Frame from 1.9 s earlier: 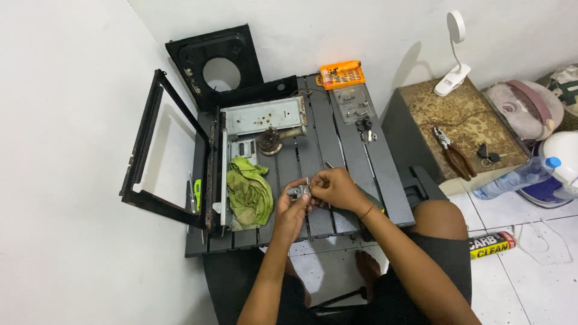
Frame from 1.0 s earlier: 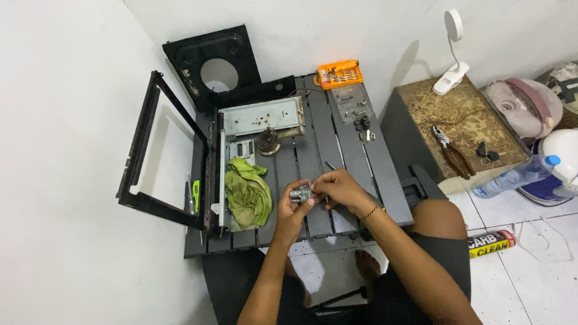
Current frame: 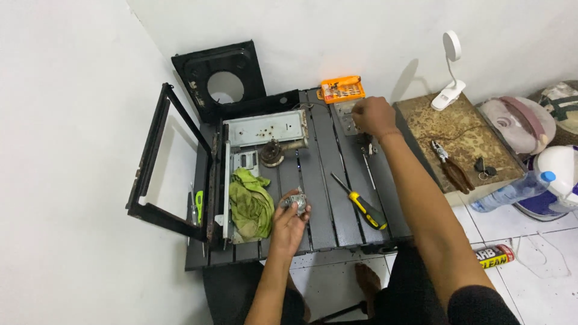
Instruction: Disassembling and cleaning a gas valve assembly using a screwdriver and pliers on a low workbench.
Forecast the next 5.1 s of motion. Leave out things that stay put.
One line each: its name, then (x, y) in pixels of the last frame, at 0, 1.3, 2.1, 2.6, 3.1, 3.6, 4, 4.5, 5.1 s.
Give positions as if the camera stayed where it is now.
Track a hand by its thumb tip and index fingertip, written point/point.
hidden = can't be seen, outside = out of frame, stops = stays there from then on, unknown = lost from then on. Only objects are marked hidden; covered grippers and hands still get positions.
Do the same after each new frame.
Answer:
square silver valve cover plate: (300, 204) (309, 199) (317, 196) (315, 196) (314, 197) (312, 198) (313, 202) (316, 200) (335, 168)
left hand: (296, 204)/(296, 191) (321, 211)/(303, 189) (316, 210)/(302, 190) (298, 208)/(296, 195) (299, 208)/(294, 194) (303, 205)/(299, 197) (306, 207)/(302, 197) (310, 209)/(303, 196) (301, 201)/(298, 194)
right hand: (358, 115)/(355, 113) (316, 200)/(314, 193) (316, 201)/(317, 192) (310, 200)/(313, 190) (315, 193)/(314, 191) (313, 194)/(315, 190) (316, 206)/(304, 205) (318, 216)/(305, 199) (341, 179)/(335, 162)

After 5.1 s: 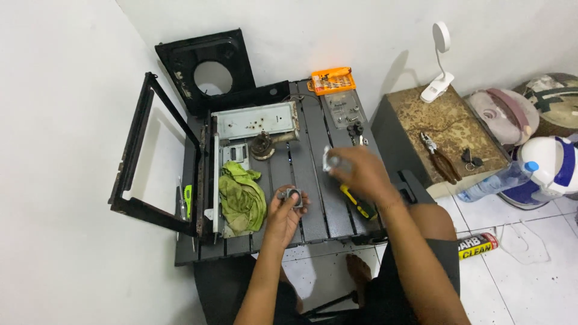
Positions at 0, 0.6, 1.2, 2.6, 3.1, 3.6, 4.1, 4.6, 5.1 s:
grey metal gas valve body: (293, 198) (294, 197) (294, 197) (290, 190) (293, 192) (291, 195) (286, 192) (284, 190) (281, 195)
square silver valve cover plate: (330, 161) (339, 135) stops
brown-handled pliers: (435, 154) (435, 154) (435, 154) (435, 154) (435, 154) (437, 149) (438, 147) (434, 149) (452, 123)
left hand: (295, 194)/(292, 187) (295, 194)/(292, 187) (296, 195)/(294, 187) (300, 196)/(288, 182) (299, 196)/(286, 175) (291, 196)/(288, 183) (278, 194)/(286, 180) (277, 193)/(285, 182) (279, 201)/(279, 183)
right hand: (335, 172)/(330, 155) (344, 145)/(342, 136) (341, 145)/(339, 130) (305, 193)/(304, 191) (309, 194)/(307, 194) (410, 125)/(414, 126) (436, 157)/(446, 157) (432, 153)/(446, 168) (458, 124)/(451, 129)

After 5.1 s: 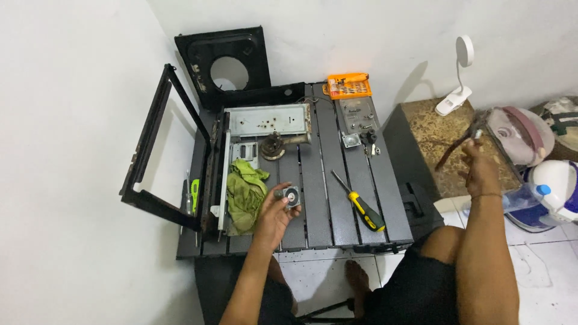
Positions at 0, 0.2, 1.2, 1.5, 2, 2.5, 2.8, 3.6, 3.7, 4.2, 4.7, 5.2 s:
grey metal gas valve body: (290, 196) (288, 206) (289, 206) (290, 206) (289, 208) (288, 208) (288, 206) (287, 207) (287, 207) (286, 206) (287, 207) (290, 209)
brown-handled pliers: (465, 140) (477, 144) (328, 249) (327, 249) (328, 249) (331, 248) stops
left hand: (288, 202)/(289, 184) (282, 211)/(288, 189) (288, 222)/(292, 194) (289, 222)/(293, 195) (287, 214)/(291, 194) (285, 213)/(288, 193) (287, 218)/(287, 192) (293, 221)/(287, 193) (292, 221)/(287, 193) (292, 219)/(285, 191) (292, 221)/(285, 191) (300, 220)/(289, 197)
right hand: (471, 141)/(463, 146) (485, 144)/(472, 151) (335, 246)/(328, 259) (335, 249)/(325, 261) (334, 247)/(329, 260) (338, 249)/(337, 263) (340, 249)/(338, 260) (336, 256)/(336, 265) (336, 256)/(335, 265) (337, 254)/(333, 262) stops

